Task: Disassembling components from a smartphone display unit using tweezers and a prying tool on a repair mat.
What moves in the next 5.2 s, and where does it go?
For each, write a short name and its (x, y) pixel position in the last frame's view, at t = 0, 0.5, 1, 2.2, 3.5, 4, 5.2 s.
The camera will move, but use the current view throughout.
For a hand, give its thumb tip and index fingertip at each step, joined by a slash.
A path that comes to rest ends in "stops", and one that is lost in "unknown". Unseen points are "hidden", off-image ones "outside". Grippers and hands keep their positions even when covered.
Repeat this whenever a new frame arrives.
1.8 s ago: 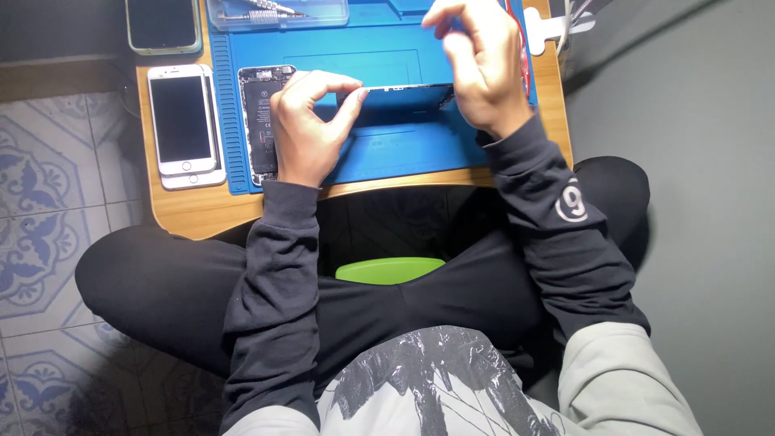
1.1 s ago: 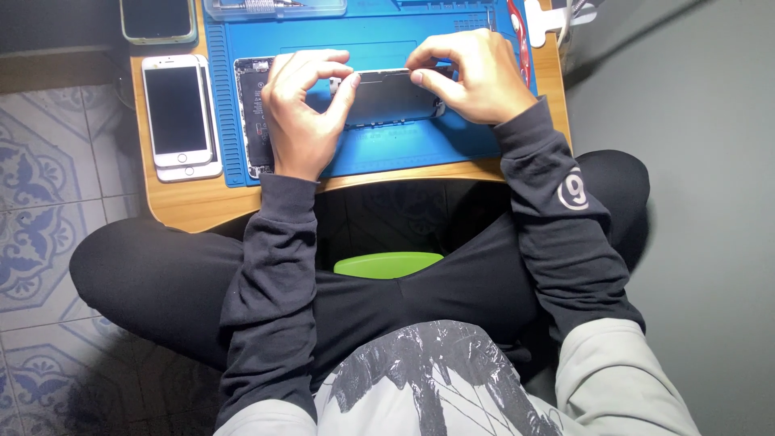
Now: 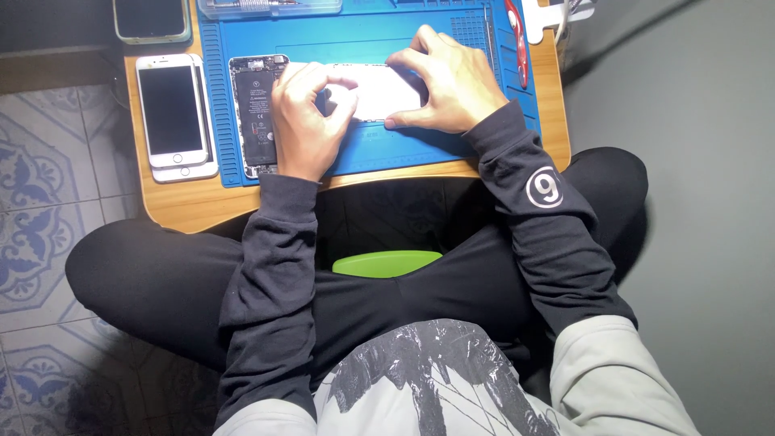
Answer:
metal tweezers: (489, 36) (489, 36) (489, 36) (489, 36) (489, 36) hidden outside
left hand: (347, 86)/(351, 92) (363, 89)/(352, 97) (362, 89)/(358, 95) (356, 86)/(358, 89) (372, 96)/(367, 99) (372, 95)/(369, 99) (378, 98)/(375, 100)
right hand: (386, 125)/(395, 64) (386, 124)/(390, 61) (413, 75)/(405, 33) outside (489, 29)/(496, 24) (487, 45)/(482, 54) (470, 14)/(475, 17)

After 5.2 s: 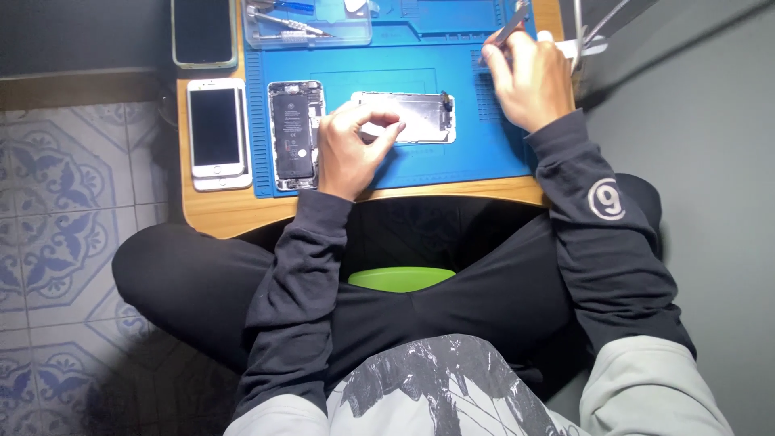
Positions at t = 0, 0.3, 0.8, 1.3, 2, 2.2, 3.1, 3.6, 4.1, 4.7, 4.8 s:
metal tweezers: (509, 28) (480, 58) (454, 86) (451, 86) (449, 86) (450, 87) (454, 85) (454, 96) (447, 115) (440, 120) (439, 122)
left hand: (401, 121)/(398, 122) (408, 126)/(405, 128) (405, 124)/(403, 124) (405, 126)/(405, 124) (409, 124)/(410, 125) (408, 126)/(406, 127) (411, 125)/(411, 125) (404, 119)/(402, 107) (402, 113)/(405, 114) (396, 114)/(402, 126) (396, 115)/(402, 128)
right hand: (488, 48)/(493, 50) (458, 74)/(450, 76) (433, 102)/(420, 109) (428, 101)/(417, 107) (427, 102)/(417, 110) (427, 101)/(420, 109) (427, 101)/(422, 108) (426, 107)/(420, 102) (418, 118)/(406, 119) (418, 125)/(410, 117) (418, 125)/(411, 119)

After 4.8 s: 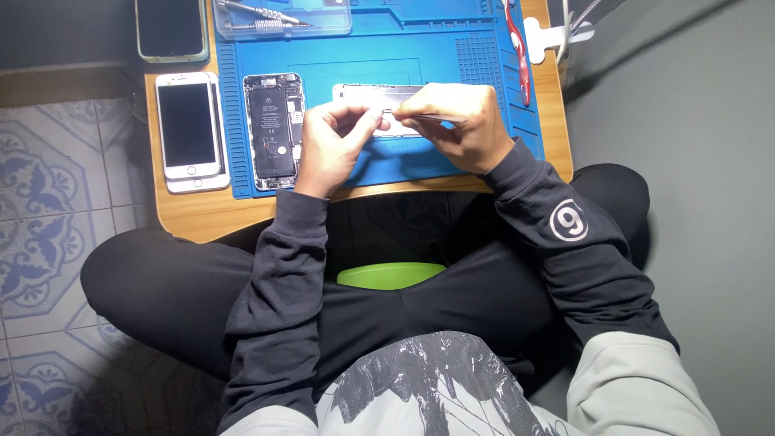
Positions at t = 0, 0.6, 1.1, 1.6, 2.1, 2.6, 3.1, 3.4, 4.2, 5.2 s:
metal tweezers: (424, 116) (427, 113) (428, 113) (427, 115) (427, 114) (428, 114) (429, 113) (435, 105) (494, 10) (499, 9)
left hand: (379, 109)/(387, 122) (378, 108)/(387, 118) (378, 110)/(384, 119) (378, 114)/(383, 117) (379, 114)/(383, 119) (374, 115)/(382, 117) (375, 114)/(381, 115) (378, 117)/(383, 113) (386, 136)/(371, 105) (387, 134)/(370, 105)
right hand: (403, 119)/(395, 113) (402, 118)/(395, 111) (400, 120)/(395, 112) (399, 121)/(395, 113) (399, 120)/(395, 114) (399, 119)/(395, 114) (401, 117)/(396, 112) (404, 111)/(400, 109) (484, 6)/(479, 16) outside/(492, 2)

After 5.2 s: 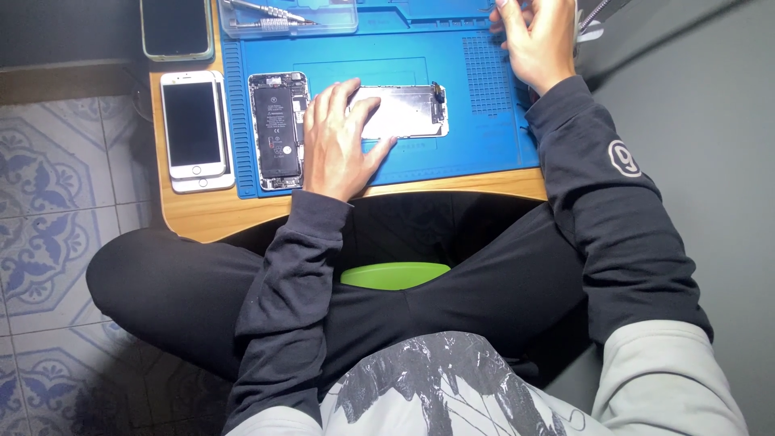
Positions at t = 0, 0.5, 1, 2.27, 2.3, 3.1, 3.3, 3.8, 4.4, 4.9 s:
metal tweezers: (506, 6) (498, 6) (500, 1) outside outside outside outside (512, 20) (499, 49) (497, 53)
left hand: (392, 133)/(374, 103) (392, 134)/(375, 104) (392, 133)/(375, 104) (392, 134)/(375, 105) (392, 133)/(375, 105) (391, 135)/(376, 104) (390, 136)/(375, 102) (393, 141)/(368, 91) (392, 145)/(367, 84) (385, 129)/(375, 119)
right hand: outside (490, 3)/(485, 9) (488, 4)/(480, 15) (481, 5)/(480, 13) (481, 5)/(480, 13) outside/(491, 7) outside/(501, 1) (518, 23)/(510, 14) (505, 63)/(506, 54) (448, 72)/(455, 76)

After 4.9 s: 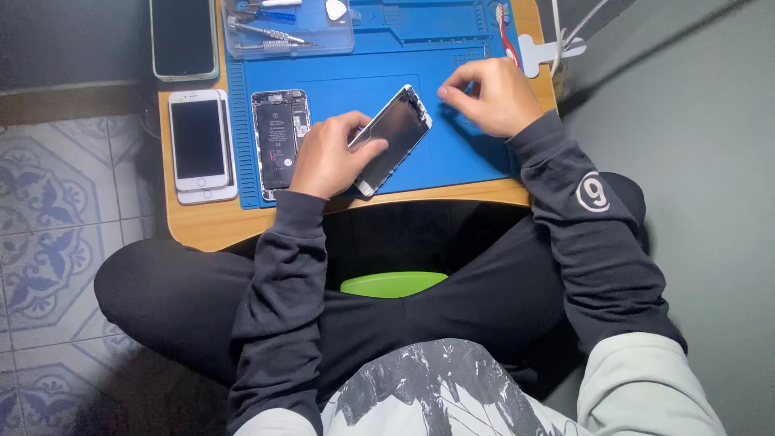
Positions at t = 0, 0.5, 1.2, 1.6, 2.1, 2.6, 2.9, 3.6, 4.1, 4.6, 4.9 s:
smartphone display unit with silver back: (387, 139) (379, 113) (379, 103) stops
small blue screwdriver: (275, 16) (275, 16) (275, 16) (275, 16) (275, 16) (275, 16) (275, 16) (427, 77) (424, 90) (386, 121) (388, 121)
left hand: (382, 142)/(372, 132) (381, 130)/(363, 114) (369, 157)/(367, 138) (372, 155)/(371, 149) (377, 153)/(381, 150) (378, 155)/(383, 152) (369, 154)/(372, 156) (372, 152)/(370, 147) (370, 151)/(369, 148) stops
right hand: (440, 88)/(447, 92) (403, 122)/(401, 134) (402, 99)/(416, 118) (399, 98)/(414, 113) (393, 69)/(398, 77) (298, 3)/(298, 2) (288, 18)/(296, 12) (417, 83)/(424, 70) (420, 105)/(427, 74) (382, 136)/(390, 104) (384, 134)/(392, 104)

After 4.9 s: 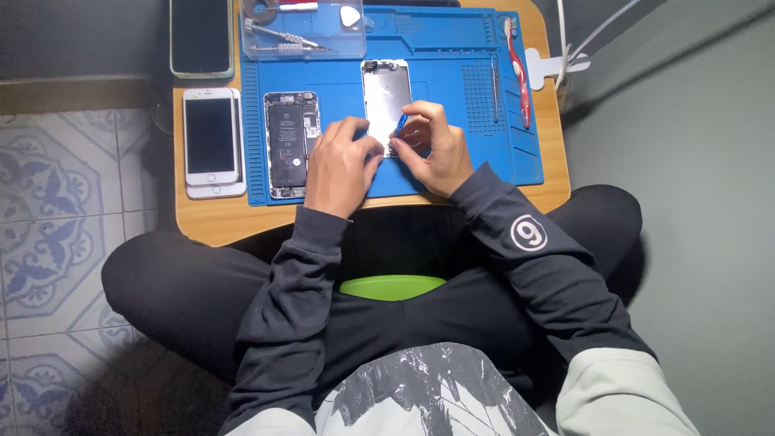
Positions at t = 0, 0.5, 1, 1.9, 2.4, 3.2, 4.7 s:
right hand: (394, 138)/(404, 110) (389, 140)/(398, 119) (386, 139)/(390, 131) (389, 133)/(387, 128) (392, 131)/(385, 121) stops

